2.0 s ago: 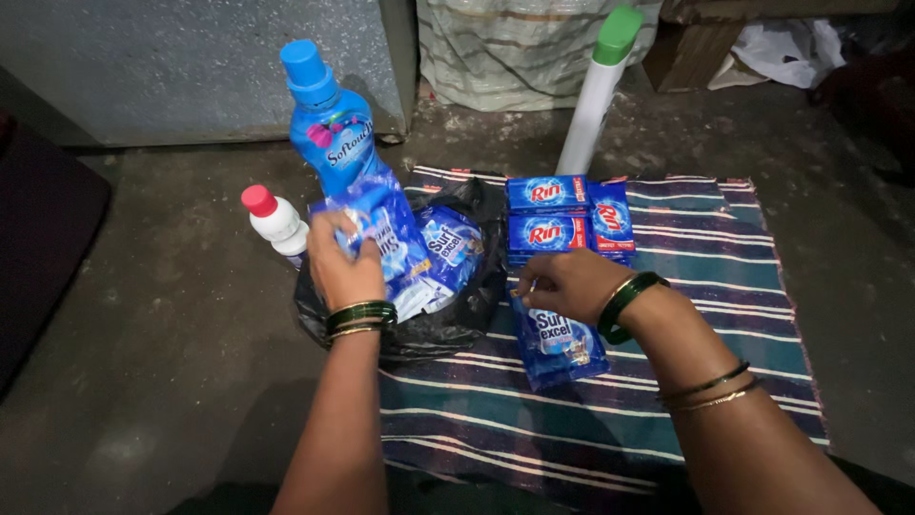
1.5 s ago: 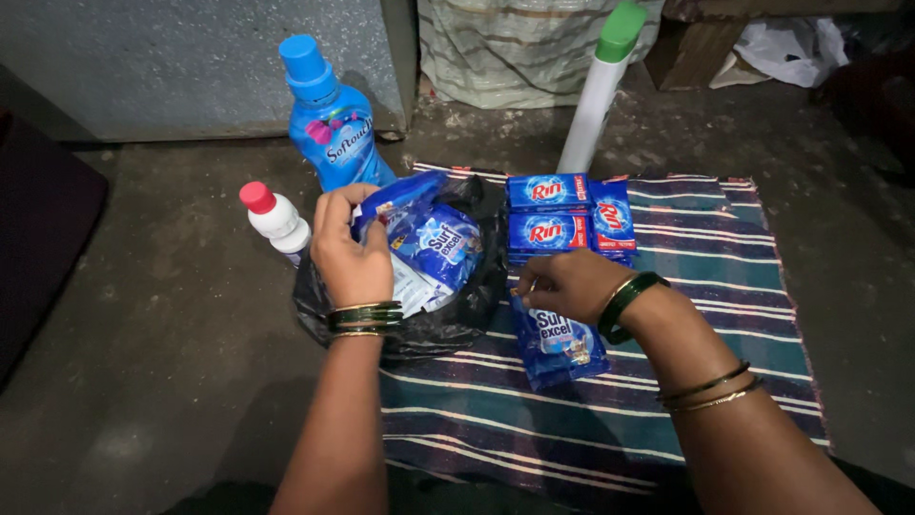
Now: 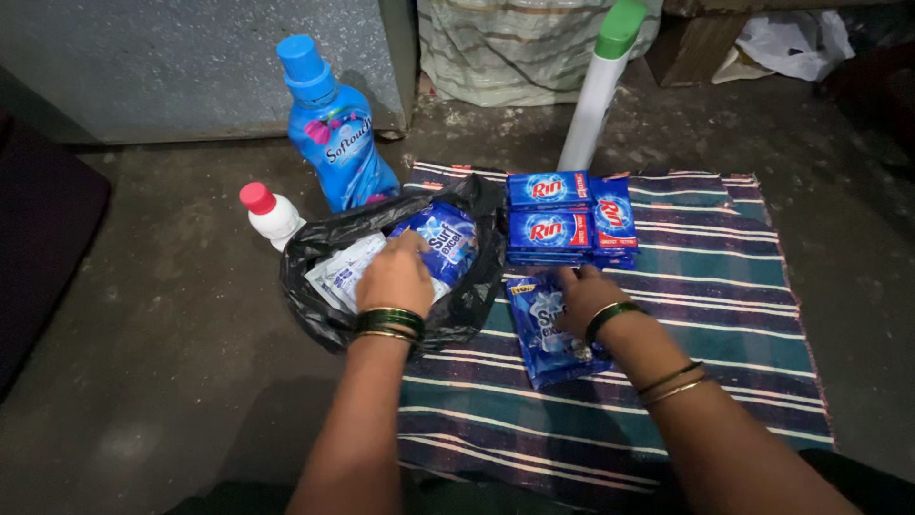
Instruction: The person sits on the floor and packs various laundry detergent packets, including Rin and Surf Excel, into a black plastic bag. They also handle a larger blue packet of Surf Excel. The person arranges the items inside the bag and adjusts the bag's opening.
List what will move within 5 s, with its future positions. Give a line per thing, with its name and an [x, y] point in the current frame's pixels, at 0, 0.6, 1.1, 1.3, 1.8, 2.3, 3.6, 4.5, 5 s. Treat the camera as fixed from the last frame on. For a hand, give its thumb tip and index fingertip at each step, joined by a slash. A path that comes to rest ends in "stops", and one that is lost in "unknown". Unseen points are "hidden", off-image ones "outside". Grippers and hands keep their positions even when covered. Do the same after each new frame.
blue Surf Excel packet: [555, 326] [559, 320] [400, 274] [387, 278] [403, 281] [428, 277] [440, 246] [439, 250] [427, 253]
left hand: [416, 265]/[422, 248] [478, 267]/[475, 263] [379, 247]/[370, 231] [358, 254]/[343, 238] [367, 259]/[358, 246] [388, 267]/[387, 253] [454, 304]/[456, 244] [446, 301]/[443, 252] [442, 342]/[436, 291]
right hand: [559, 324]/[563, 272] [564, 304]/[543, 260] [491, 281]/[472, 234] [491, 313]/[471, 279] [484, 309]/[477, 248] [511, 296]/[522, 279] [502, 326]/[480, 284] [526, 359]/[478, 301] [518, 351]/[467, 299]

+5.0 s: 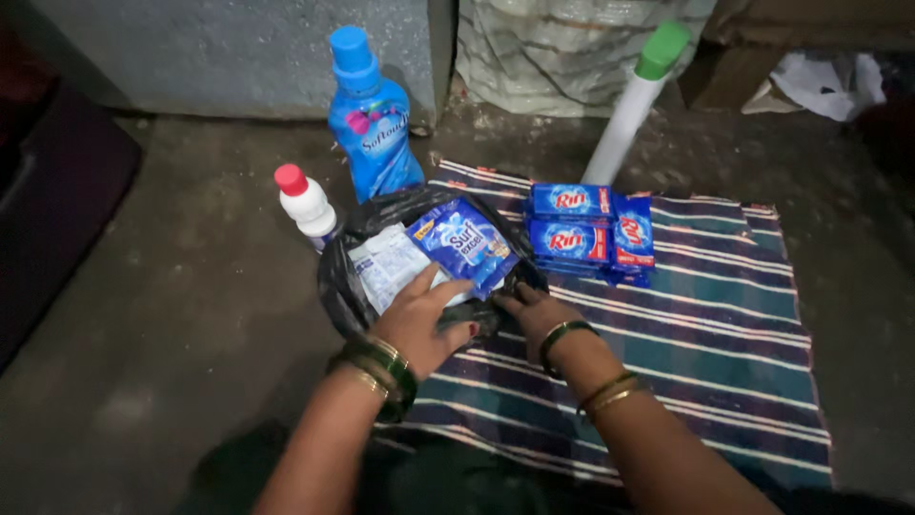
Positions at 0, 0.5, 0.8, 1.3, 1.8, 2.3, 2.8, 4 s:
blue Surf Excel packet: [463, 246] [463, 246] [463, 246] [463, 246] [452, 242] [401, 226] [520, 301] [594, 336]
left hand: [469, 333]/[467, 284] [444, 307]/[440, 267] [439, 292]/[429, 248] [445, 283]/[433, 233] [442, 260]/[417, 242] [398, 246]/[391, 222] [477, 314]/[484, 303] [480, 277]/[488, 257]
right hand: [537, 352]/[491, 296] [526, 337]/[507, 289] [540, 322]/[504, 259] [497, 331]/[486, 271] [465, 323]/[459, 277] [504, 295]/[522, 249] [529, 295]/[543, 247] [525, 325]/[512, 290]

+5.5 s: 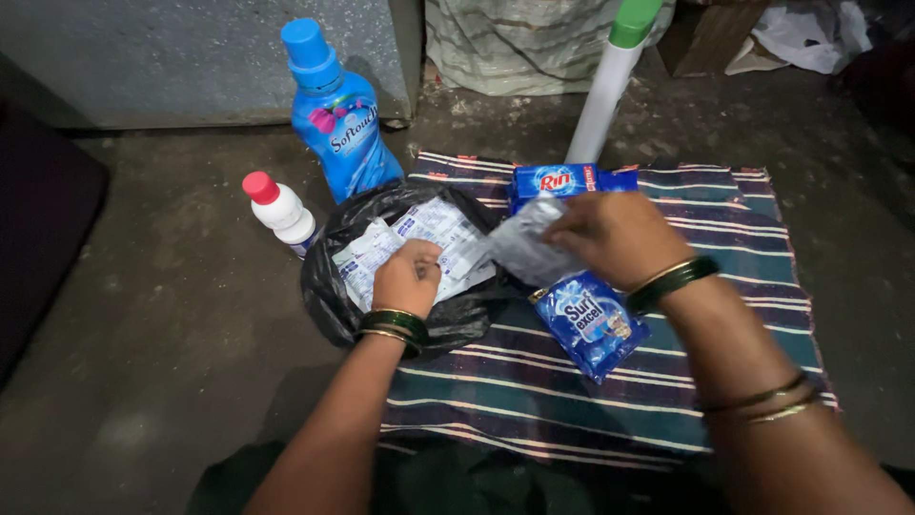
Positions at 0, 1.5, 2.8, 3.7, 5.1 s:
blue Surf Excel packet: [526, 243] [583, 313] [615, 341] stops
blue Surf Excel packet: [448, 243] [448, 243] [468, 241] [584, 297] [606, 348]
blue Surf Excel packet: [370, 265] [370, 265] [370, 265] [368, 251] [541, 294]
left hand: [433, 266]/[435, 251] [443, 253]/[441, 213] [430, 247]/[442, 240] [411, 276]/[411, 251] [523, 346]/[537, 329]
right hand: [559, 239]/[552, 233] [549, 339]/[541, 269] [521, 301]/[515, 240] [579, 277]/[578, 250] [568, 295]/[548, 284]

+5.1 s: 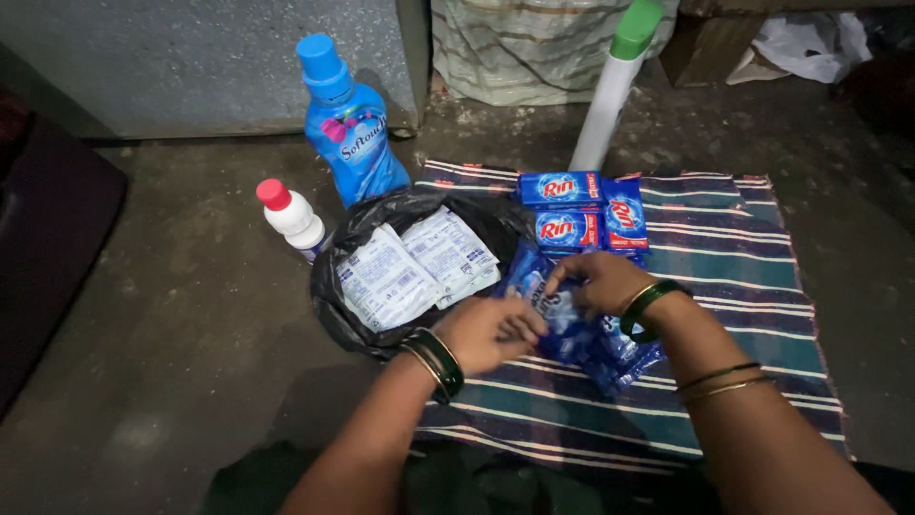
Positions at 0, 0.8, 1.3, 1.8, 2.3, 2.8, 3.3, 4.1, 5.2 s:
blue Surf Excel packet: [545, 299] [605, 281] [626, 276] stops
blue Surf Excel packet: [386, 278] [386, 278] [377, 265] [408, 236] [498, 312] [527, 336] [532, 338] [532, 338] hidden
blue Surf Excel packet: hidden hidden hidden hidden [382, 265] [382, 265] [388, 261] [458, 228] [530, 333]
left hand: [527, 351]/[541, 333] [425, 319]/[408, 257] [422, 290]/[401, 263] [405, 240]/[402, 241] [452, 257]/[462, 268] [406, 292]/[395, 269] [409, 295]/[397, 268] [414, 225]/[407, 215] [420, 300]/[424, 291]
right hand: [571, 300]/[552, 290] [617, 274]/[616, 249] [549, 317]/[528, 275] [517, 298]/[508, 239] [509, 306]/[496, 250] [552, 336]/[543, 292] [557, 326]/[533, 276] [508, 276]/[512, 201] [542, 316]/[541, 290]

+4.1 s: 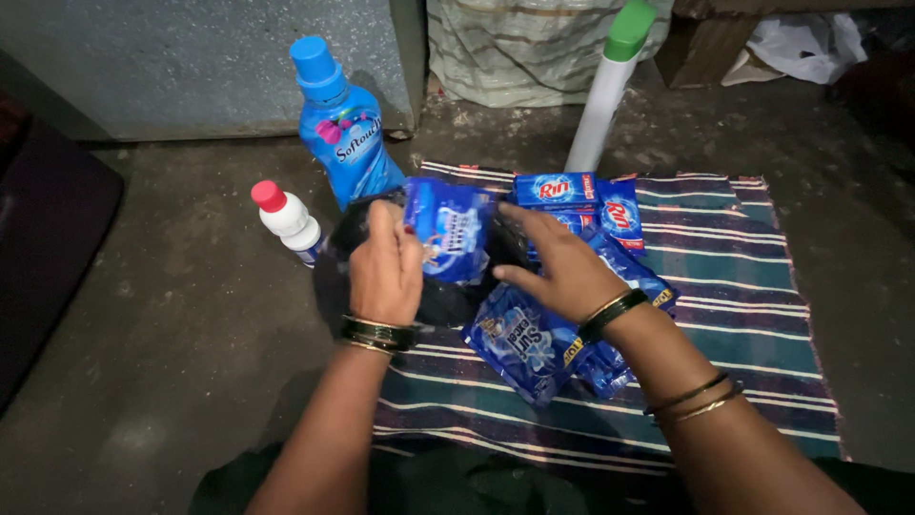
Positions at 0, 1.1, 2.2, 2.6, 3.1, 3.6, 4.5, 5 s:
blue Surf Excel packet: [449, 232] [524, 335] [519, 338] [517, 338] [468, 342] [515, 285] [535, 372] [535, 372]
left hand: [406, 229]/[399, 219] [415, 304]/[418, 294] [442, 337]/[450, 339] [472, 323]/[464, 277] [471, 308]/[473, 288] [479, 302]/[469, 272] [394, 295]/[389, 285] [435, 300]/[432, 275]
right hand: [500, 279]/[503, 205] [536, 319]/[535, 293] [529, 329]/[534, 291] [525, 334]/[512, 282] [492, 324]/[478, 270] [519, 278]/[537, 234] [521, 313]/[493, 280] [517, 316]/[500, 287]

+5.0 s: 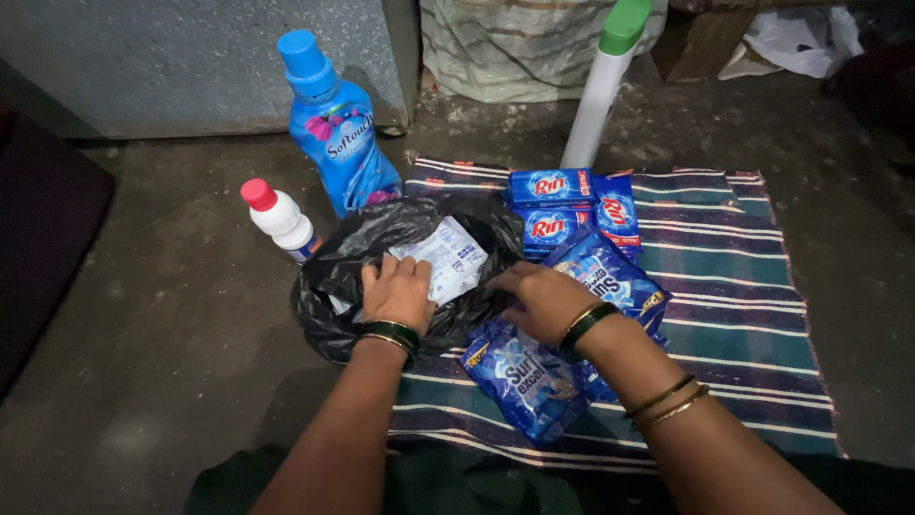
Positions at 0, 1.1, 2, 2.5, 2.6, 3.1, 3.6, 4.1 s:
blue Surf Excel packet: [439, 260] [424, 276] [535, 356] [535, 356] [535, 356] [535, 356] hidden hidden
blue Surf Excel packet: hidden hidden [426, 258] [439, 238] [424, 229] [434, 242] [542, 344] [536, 348]
left hand: [427, 301]/[423, 275] [365, 227]/[368, 225] [430, 300]/[429, 281] [423, 260]/[414, 258] [406, 237]/[393, 235] [355, 224]/[370, 223] [503, 304]/[490, 297] [492, 315]/[486, 306]
right hand: [509, 317]/[491, 288] [503, 266]/[502, 251] [535, 304]/[510, 285] [513, 309]/[493, 278] [510, 312]/[485, 272] [503, 258]/[503, 251] [535, 259]/[539, 254] [544, 329]/[535, 292]

